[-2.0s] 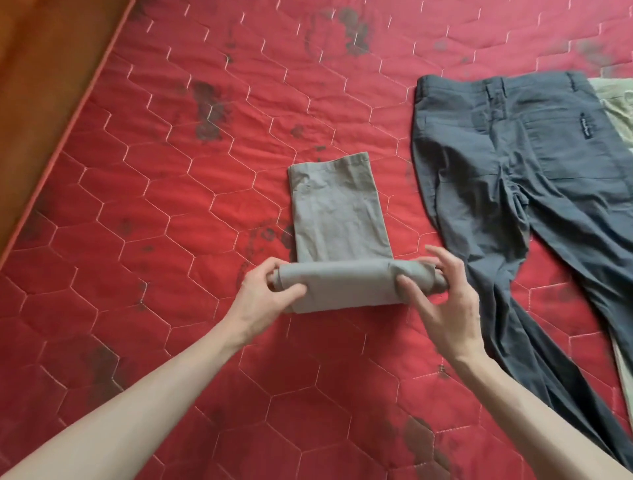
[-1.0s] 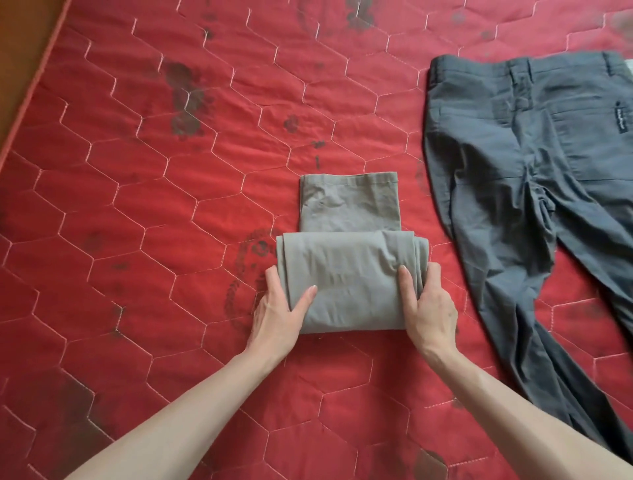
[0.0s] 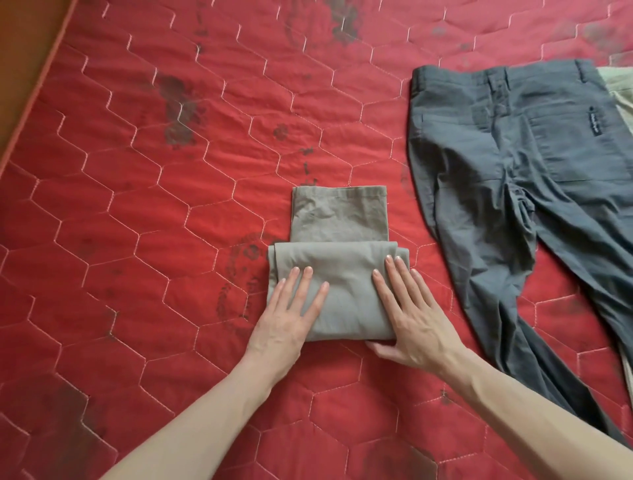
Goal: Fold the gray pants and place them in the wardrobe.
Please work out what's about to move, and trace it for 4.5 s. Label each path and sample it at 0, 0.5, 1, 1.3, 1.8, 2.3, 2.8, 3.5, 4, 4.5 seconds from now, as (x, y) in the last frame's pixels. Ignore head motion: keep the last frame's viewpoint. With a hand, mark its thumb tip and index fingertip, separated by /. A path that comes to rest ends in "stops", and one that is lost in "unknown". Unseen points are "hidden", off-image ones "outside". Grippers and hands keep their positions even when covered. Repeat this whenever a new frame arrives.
light gray pants: (339, 277) (352, 281) (331, 228) (326, 224) (324, 222) (324, 220) (322, 221) (316, 224) hidden hidden
left hand: (286, 323)/(319, 282) (295, 311)/(317, 275) (303, 241)/(269, 228) (301, 232)/(251, 210) (320, 242)/(308, 209) (326, 240)/(258, 221) (313, 234)/(275, 237) (275, 266)/(237, 233) unknown
right hand: (371, 339)/(380, 270) (401, 304)/(406, 275) (367, 207)/(377, 199) (358, 208)/(401, 186) (342, 214)/(367, 181) (358, 204)/(388, 186) (352, 206)/(378, 196) (359, 229)/(359, 212) unknown

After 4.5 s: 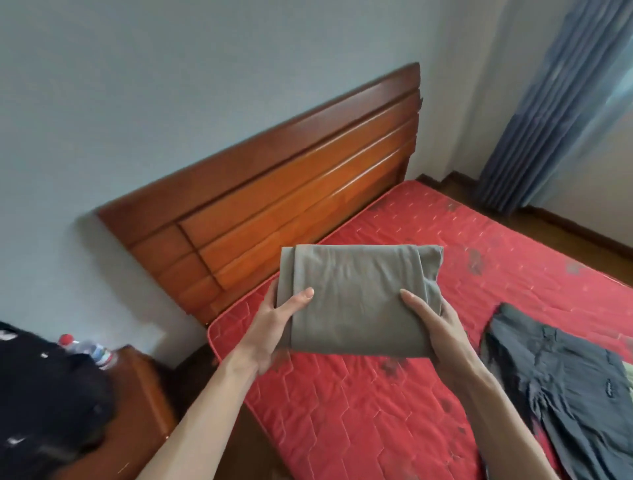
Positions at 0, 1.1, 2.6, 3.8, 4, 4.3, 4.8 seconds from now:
light gray pants: (358, 300) outside outside outside outside outside outside
left hand: (316, 291)/(306, 273) outside outside outside outside outside outside
right hand: (404, 293)/(401, 284) outside outside outside outside outside outside

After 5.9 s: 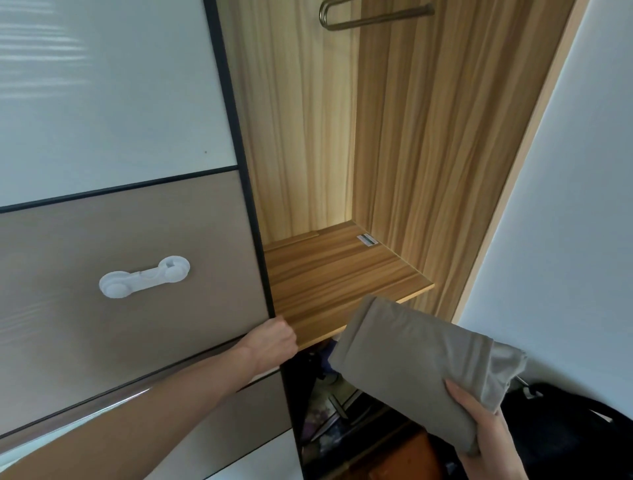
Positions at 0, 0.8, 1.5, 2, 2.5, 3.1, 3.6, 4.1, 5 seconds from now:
light gray pants: (423, 368) (355, 382) (324, 372) (313, 331) (306, 307) stops
sliding wardrobe door: (129, 282) (22, 319) (97, 455) (97, 455) (97, 455) (97, 455) (97, 455) hidden hidden
left hand: (285, 340)/(277, 344) (198, 374)/(193, 381) (216, 418)/(223, 392) (280, 339)/(281, 344) (282, 307)/(270, 311) (288, 309)/(268, 316) (288, 303)/(275, 291) (285, 300)/(275, 288) outside/(511, 436)
right hand: (445, 384)/(460, 365) (373, 399)/(390, 369) (338, 384)/(351, 357) (329, 326)/(336, 310) (329, 288)/(335, 279) (328, 289)/(333, 287) (329, 291)/(337, 274) (334, 297)/(346, 278) outside

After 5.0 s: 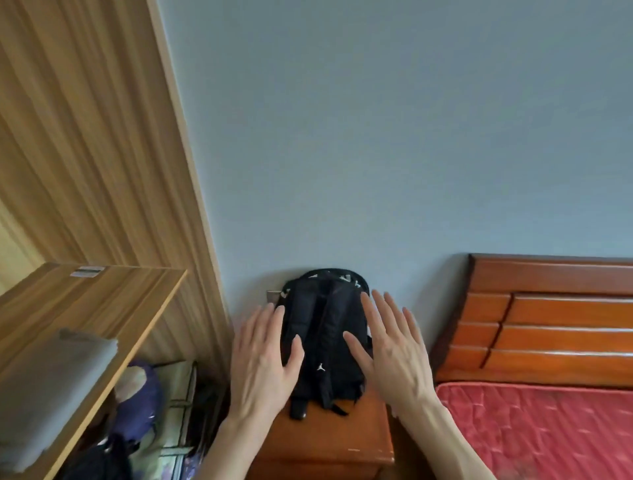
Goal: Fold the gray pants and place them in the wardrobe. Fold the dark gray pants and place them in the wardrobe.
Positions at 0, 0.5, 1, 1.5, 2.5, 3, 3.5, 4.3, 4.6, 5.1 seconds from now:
left hand: (295, 339)/(280, 313) (626, 461)/(577, 397) outside outside unknown
right hand: (351, 331)/(369, 298) outside unknown

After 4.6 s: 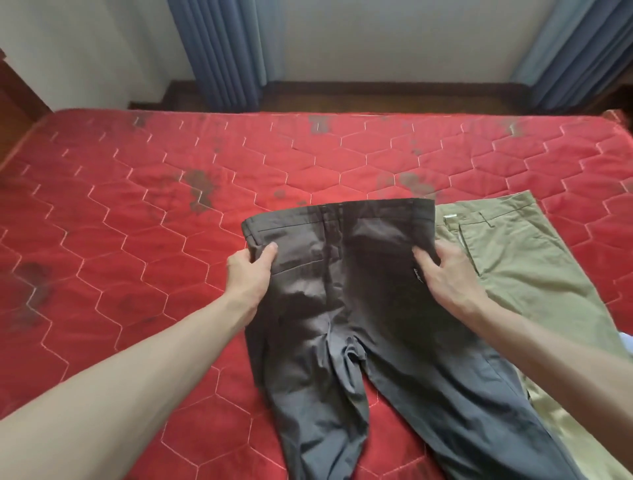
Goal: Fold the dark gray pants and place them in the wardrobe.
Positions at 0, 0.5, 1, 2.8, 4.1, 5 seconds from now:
left hand: (273, 244)/(274, 257) (124, 232)/(147, 223) unknown
right hand: (416, 249)/(416, 260) outside unknown

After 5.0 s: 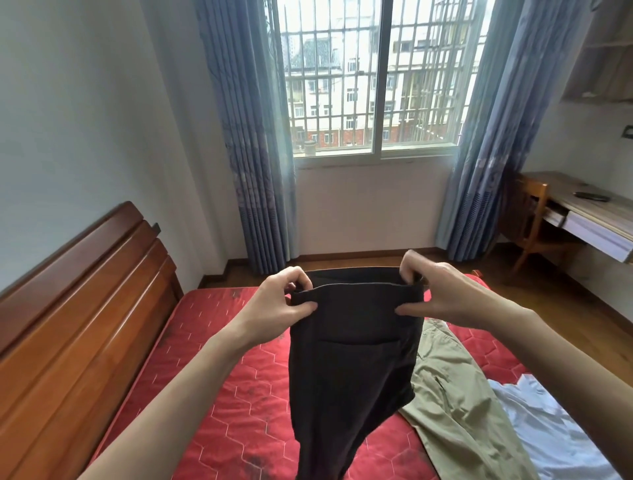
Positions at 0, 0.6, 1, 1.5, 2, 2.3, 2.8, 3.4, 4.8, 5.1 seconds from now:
dark gray pants: (348, 376) (362, 365) (349, 362) (354, 315) (348, 317) (318, 280) (313, 211) (318, 347) (336, 472) (336, 472)
left hand: (313, 303)/(308, 297) (326, 281)/(311, 278) (348, 267)/(327, 255) (338, 188)/(307, 205) (321, 196)/(317, 187) (298, 188)/(293, 186) (284, 133)/(271, 132) (297, 396)/(296, 382) outside outside
right hand: (397, 312)/(407, 288) (382, 274)/(391, 270) (381, 265)/(387, 265) (377, 198)/(394, 194) (360, 212)/(362, 215) (336, 187)/(337, 191) (341, 130)/(341, 134) (369, 391)/(358, 379) outside outside

